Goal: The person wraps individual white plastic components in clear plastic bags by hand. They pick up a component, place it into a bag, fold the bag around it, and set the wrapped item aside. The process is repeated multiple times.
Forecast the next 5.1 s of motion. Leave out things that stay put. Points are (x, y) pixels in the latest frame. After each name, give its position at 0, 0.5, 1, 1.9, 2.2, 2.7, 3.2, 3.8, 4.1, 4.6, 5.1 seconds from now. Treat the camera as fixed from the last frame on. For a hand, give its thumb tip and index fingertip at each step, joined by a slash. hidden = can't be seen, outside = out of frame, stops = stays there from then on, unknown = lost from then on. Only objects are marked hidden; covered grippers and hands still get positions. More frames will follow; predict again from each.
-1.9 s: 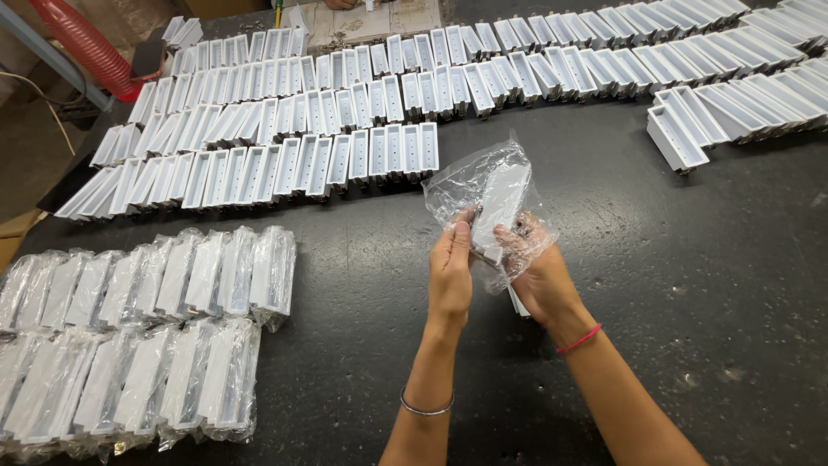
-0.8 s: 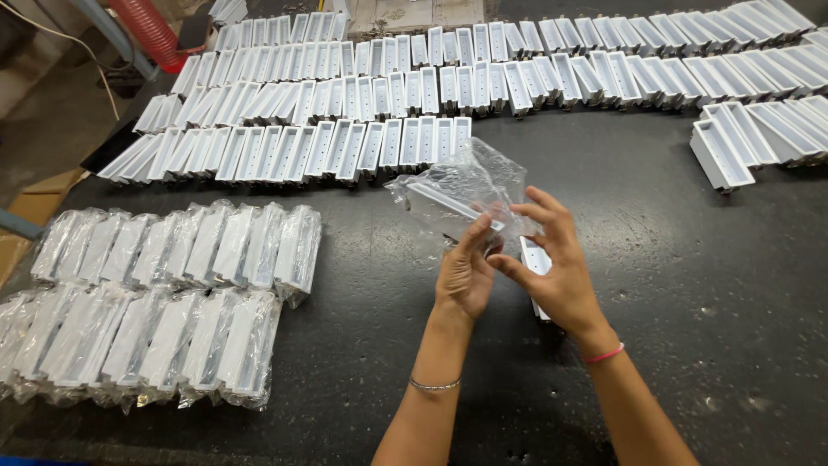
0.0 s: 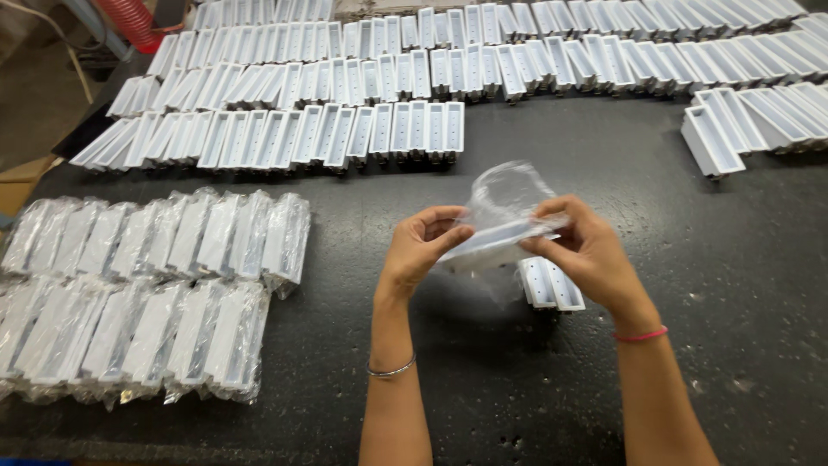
white rectangular plastic component: (492, 246) (476, 260) (511, 275) (549, 246) (535, 252) (532, 252) (505, 263) (497, 266) (508, 247) (515, 247) (526, 245)
clear plastic bag: (502, 217) (478, 232) (484, 273) (523, 232) (513, 237) (532, 224) (509, 238) (511, 229) (526, 224) (535, 227) (546, 226)
left hand: (470, 232)/(465, 210) (439, 200)/(431, 199) (455, 212)/(454, 180) (533, 255)/(517, 227) (489, 215)/(478, 217) (523, 236)/(523, 204) (514, 227)/(493, 194) (507, 230)/(503, 218) (523, 235)/(513, 218) (535, 245)/(522, 199) (543, 244)/(544, 208)
right hand: (528, 245)/(533, 220) (512, 254)/(526, 203) (515, 233)/(497, 218) (567, 197)/(553, 189) (547, 205)/(534, 194) (554, 204)/(544, 186) (520, 227)/(515, 205) (539, 231)/(529, 202) (541, 229)/(533, 203) (555, 227)/(538, 205) (556, 221)/(548, 211)

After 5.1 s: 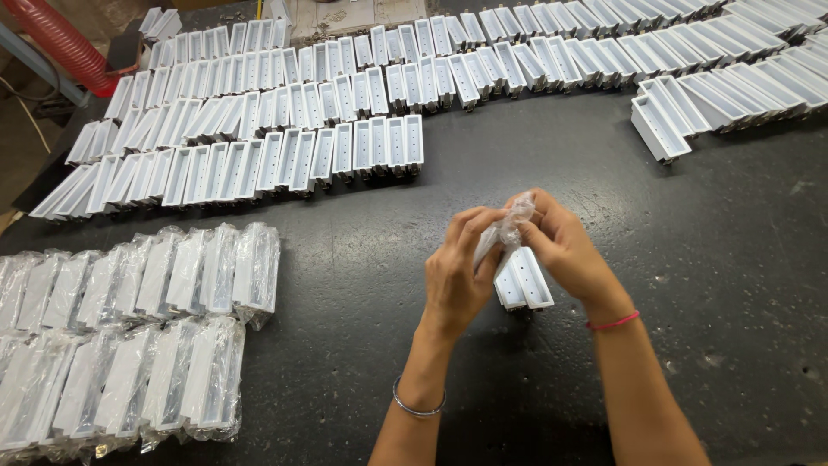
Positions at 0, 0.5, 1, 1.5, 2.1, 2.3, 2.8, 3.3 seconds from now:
white rectangular plastic component: (488, 249) (500, 251) (505, 249) (491, 248) (495, 253) (496, 251) (491, 254) (484, 257)
clear plastic bag: (505, 228) (510, 226) (511, 223) (503, 229) (505, 243) (505, 241) (500, 244) (499, 249)
left hand: (504, 245)/(498, 211) (509, 249)/(513, 225) (508, 245)/(511, 224) (494, 243)/(494, 220) (506, 250)/(505, 224) (507, 252)/(503, 220) (498, 249)/(505, 224) (503, 252)/(506, 232)
right hand: (514, 221)/(506, 213) (519, 222)/(515, 213) (521, 219)/(513, 211) (531, 217)/(508, 214) (520, 236)/(515, 224) (519, 231)/(510, 219) (516, 229)/(508, 224) (526, 238)/(511, 223)

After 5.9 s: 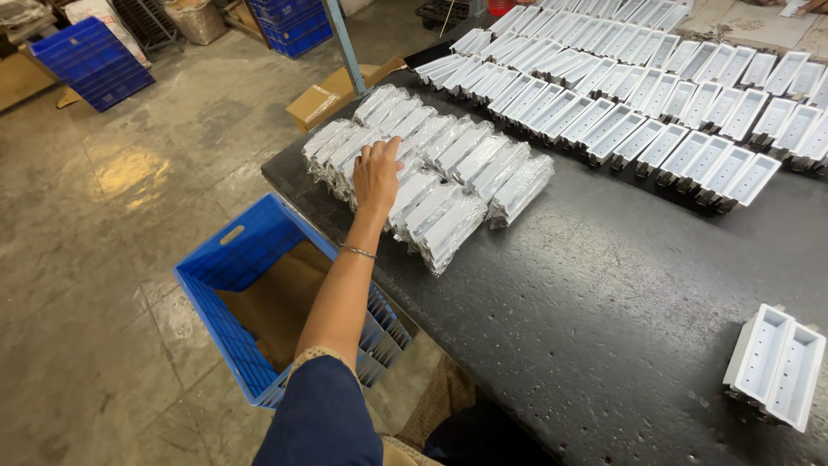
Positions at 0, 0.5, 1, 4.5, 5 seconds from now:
left hand: (401, 159)/(398, 131) (394, 166)/(372, 131) (389, 167)/(357, 142) unknown

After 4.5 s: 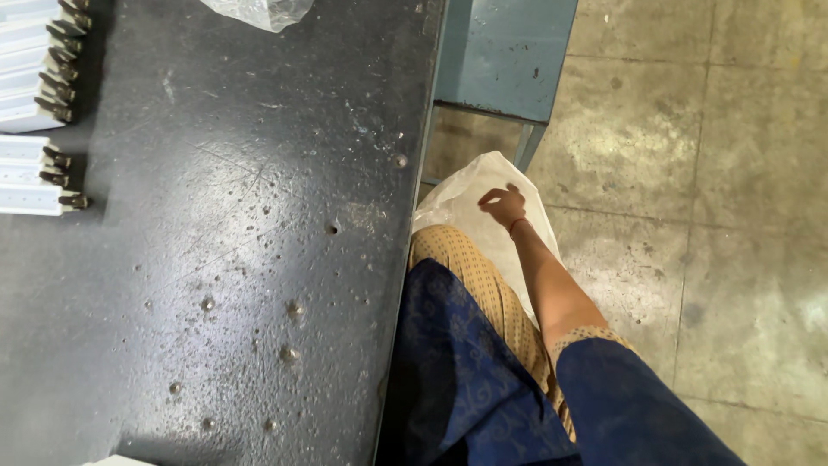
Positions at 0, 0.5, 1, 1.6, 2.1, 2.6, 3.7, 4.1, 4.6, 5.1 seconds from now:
clear plastic bag: hidden hidden (328, 164) outside outside outside outside outside outside outside
right hand: (474, 205)/(474, 197) (481, 204)/(478, 201) (382, 202)/(392, 180) outside outside outside outside outside outside outside

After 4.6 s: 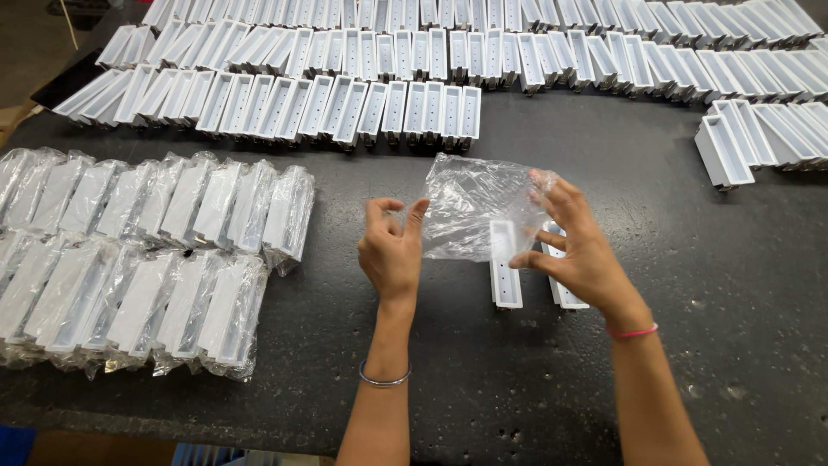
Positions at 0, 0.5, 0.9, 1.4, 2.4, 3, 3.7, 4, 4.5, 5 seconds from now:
white rectangular plastic component: (505, 264) (505, 264) (513, 254) (491, 214) (527, 191) (516, 221) (489, 211) (484, 211) (470, 219) (461, 218)
clear plastic bag: (484, 208) (425, 209) (411, 220) (464, 199) (482, 170) (489, 201) (500, 215) (486, 216) (479, 219) (466, 210)
left hand: (430, 204)/(403, 209) (426, 225)/(426, 209) (427, 216)/(422, 197) (504, 243)/(505, 225) (487, 245)/(480, 228) (502, 249)/(506, 239) (516, 269)/(517, 262) (452, 217)/(443, 208) (477, 232)/(467, 227) (457, 221)/(461, 215)
right hand: (504, 264)/(526, 177) (490, 247)/(495, 212) (518, 260)/(519, 242) (506, 234)/(492, 217) (543, 209)/(525, 187) (539, 222)/(518, 215) (515, 228)/(502, 203) (514, 228)/(496, 208) (505, 235)/(485, 207) (508, 239)/(500, 221)

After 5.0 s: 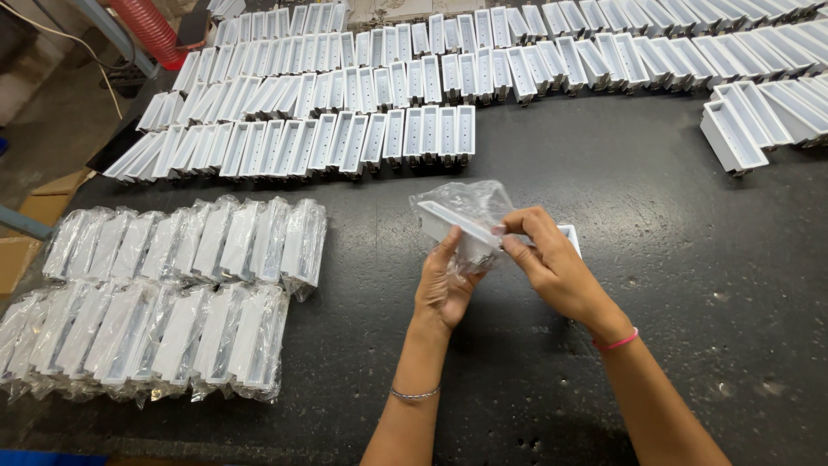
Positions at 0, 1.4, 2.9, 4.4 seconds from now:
white rectangular plastic component: (459, 230) (483, 283) (497, 293) (477, 256)
clear plastic bag: (464, 223) (486, 267) (504, 287) (464, 229)
left hand: (456, 234)/(465, 228) (478, 261)/(480, 254) (494, 314)/(486, 278) (487, 261)/(474, 232)
right hand: (505, 246)/(497, 229) (533, 244)/(533, 241) (528, 283)/(517, 259) (561, 202)/(558, 192)

